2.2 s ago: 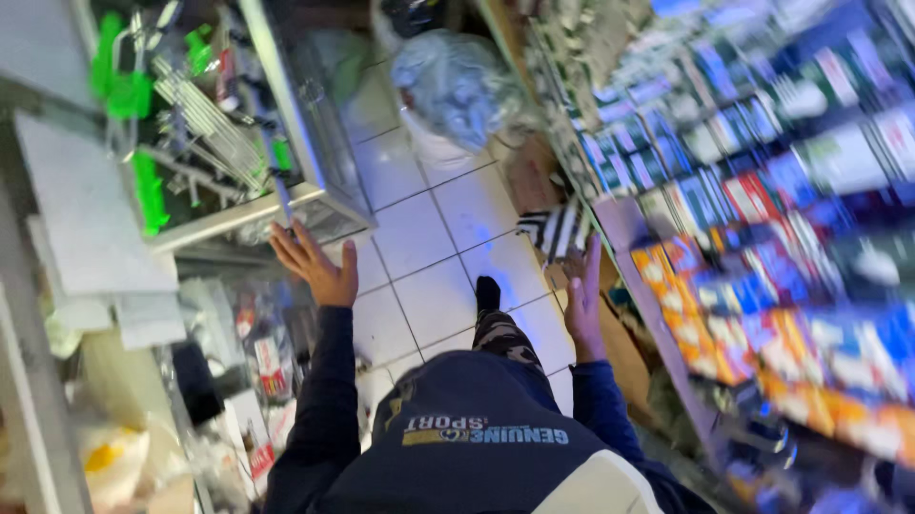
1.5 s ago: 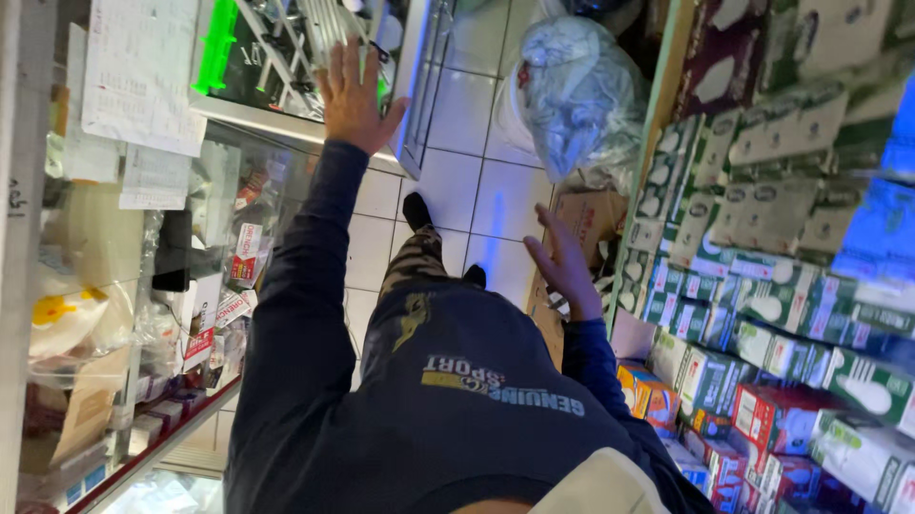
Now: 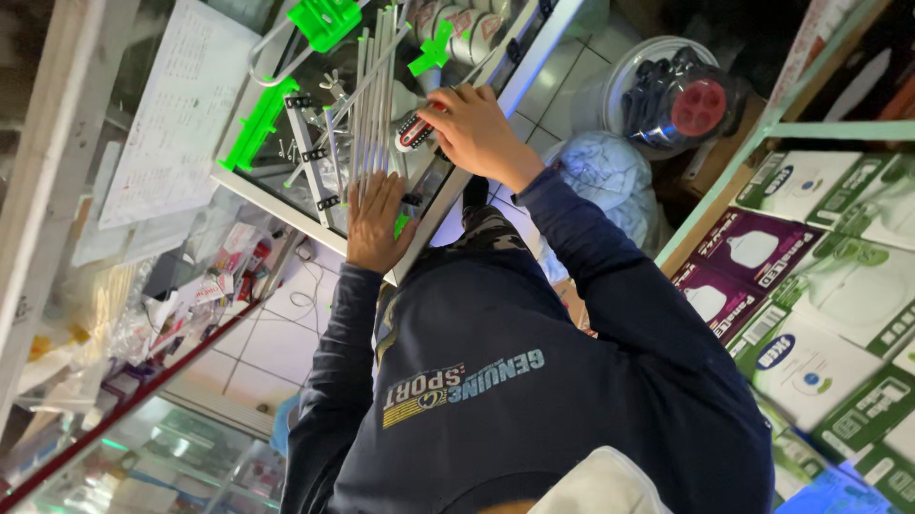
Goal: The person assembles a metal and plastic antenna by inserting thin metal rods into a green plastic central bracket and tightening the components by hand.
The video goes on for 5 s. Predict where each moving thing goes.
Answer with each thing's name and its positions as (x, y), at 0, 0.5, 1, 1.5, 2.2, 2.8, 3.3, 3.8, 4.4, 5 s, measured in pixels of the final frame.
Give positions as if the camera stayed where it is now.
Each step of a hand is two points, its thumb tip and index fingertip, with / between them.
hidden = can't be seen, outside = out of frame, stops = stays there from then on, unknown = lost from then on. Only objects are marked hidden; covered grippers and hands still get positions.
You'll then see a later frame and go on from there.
screwdriver with American flag handle: (422, 127) (396, 130) (394, 133) (511, 137) (526, 160) (458, 221) (497, 240) (493, 255) (408, 144) (402, 101)
long metal antenna boom with black clips: (486, 89) (486, 89) (486, 89) (486, 89) (486, 89) (486, 89) (429, 107) (388, 141) (272, 167) (279, 151)
left hand: (415, 222)/(400, 178) (412, 211)/(398, 176) (413, 214)/(402, 182) (415, 212)/(402, 176) (413, 227)/(397, 180) (379, 228)/(374, 180) (421, 138)/(400, 103) (411, 108)/(417, 105) (265, 113)/(328, 130) (265, 137)/(325, 127)
right hand: (438, 131)/(420, 113) (426, 126)/(404, 111) (413, 114)/(412, 104) (502, 123)/(520, 103) (513, 173)/(537, 151) (466, 229)/(473, 210) (500, 244)/(503, 230) (492, 259)/(503, 245) (412, 147)/(437, 116) (417, 126)/(443, 102)

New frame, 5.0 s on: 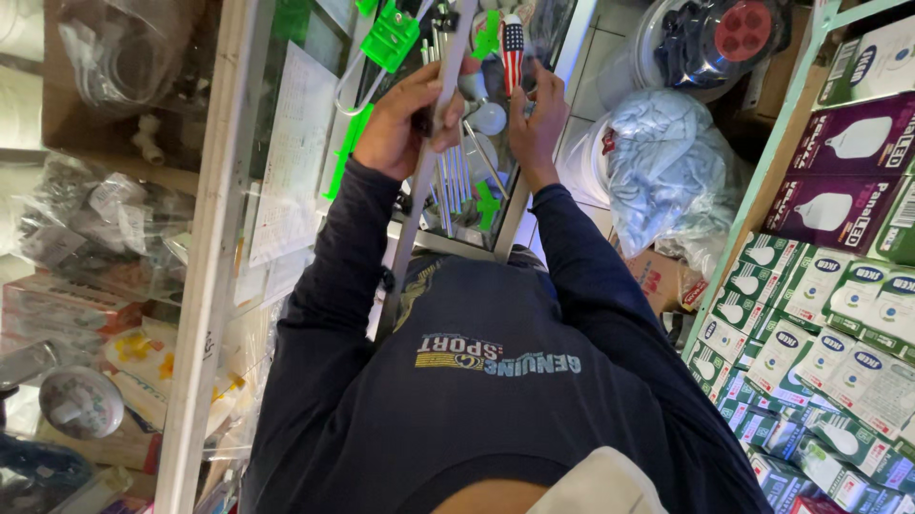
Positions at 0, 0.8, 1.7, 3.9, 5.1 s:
screwdriver with American flag handle: (512, 57) (545, 58) stops
long metal antenna boom with black clips: (445, 94) (459, 99) (599, 70) (602, 23) hidden
left hand: (435, 84)/(473, 69) (467, 81)/(494, 10) (613, 43)/(635, 4) (469, 4)/outside unknown
right hand: (516, 91)/(536, 62) (536, 88)/(551, 64) (726, 148)/(738, 129) (582, 129)/(561, 134) (580, 154)/(573, 142)

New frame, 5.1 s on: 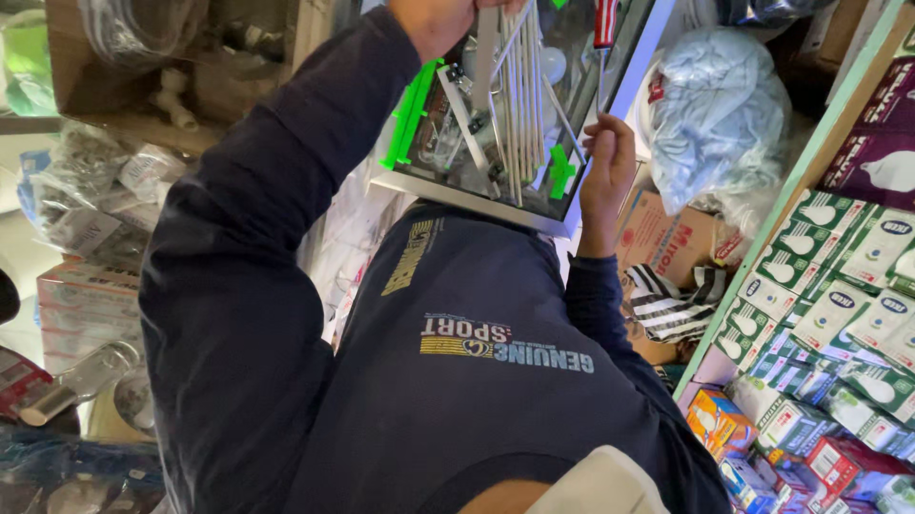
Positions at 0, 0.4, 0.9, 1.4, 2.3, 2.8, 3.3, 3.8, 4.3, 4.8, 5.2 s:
green plastic bracket with metal loop: (453, 18) (453, 18) (453, 18) (453, 18) (479, 28) (623, 92) (660, 139) (682, 181) (618, 161) (763, 150) (779, 128)
right hand: (606, 134)/(600, 119) (520, 165)/(518, 146) (540, 133)/(546, 105) (490, 13)/outside outside (656, 73)/(650, 76) (698, 111)/(683, 99) (730, 148)/(719, 70) (671, 137)/(628, 89) (762, 84)/(754, 0) (614, 51)/outside

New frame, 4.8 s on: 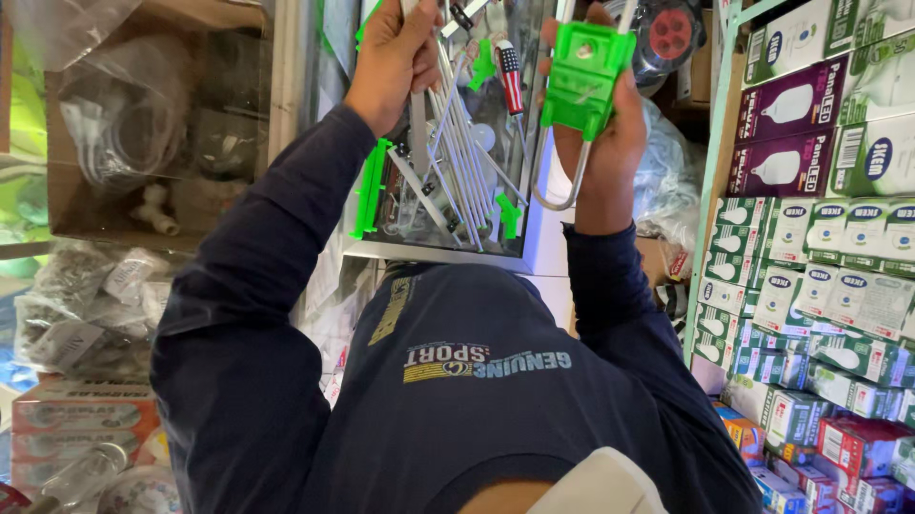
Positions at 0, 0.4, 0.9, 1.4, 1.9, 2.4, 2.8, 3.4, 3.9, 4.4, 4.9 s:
long metal antenna boom with black clips: (419, 50) (422, 39) (436, 33) (465, 13) (468, 5) (481, 6) (501, 12) (511, 11) (521, 13) (523, 19) (520, 40)
green plastic bracket with metal loop: (585, 79) (556, 45) (565, 29) outside outside outside outside outside outside outside (516, 23)
left hand: (426, 4)/(431, 27) (439, 22)/(442, 42) (447, 25)/(458, 47) (467, 30)/(478, 61) (474, 25)/(482, 53) (486, 38)/(489, 58) (499, 56)/(493, 51) (507, 70)/(492, 54) (511, 77)/(494, 58) (510, 96)/(498, 41) (494, 63)/(470, 9)
right hand: (628, 75)/(603, 19) (512, 77)/outside (528, 59)/outside (539, 3)/outside (516, 8)/outside (508, 10)/outside (508, 28)/outside (513, 35)/outside (534, 38)/outside (510, 44)/outside (514, 59)/(542, 8)

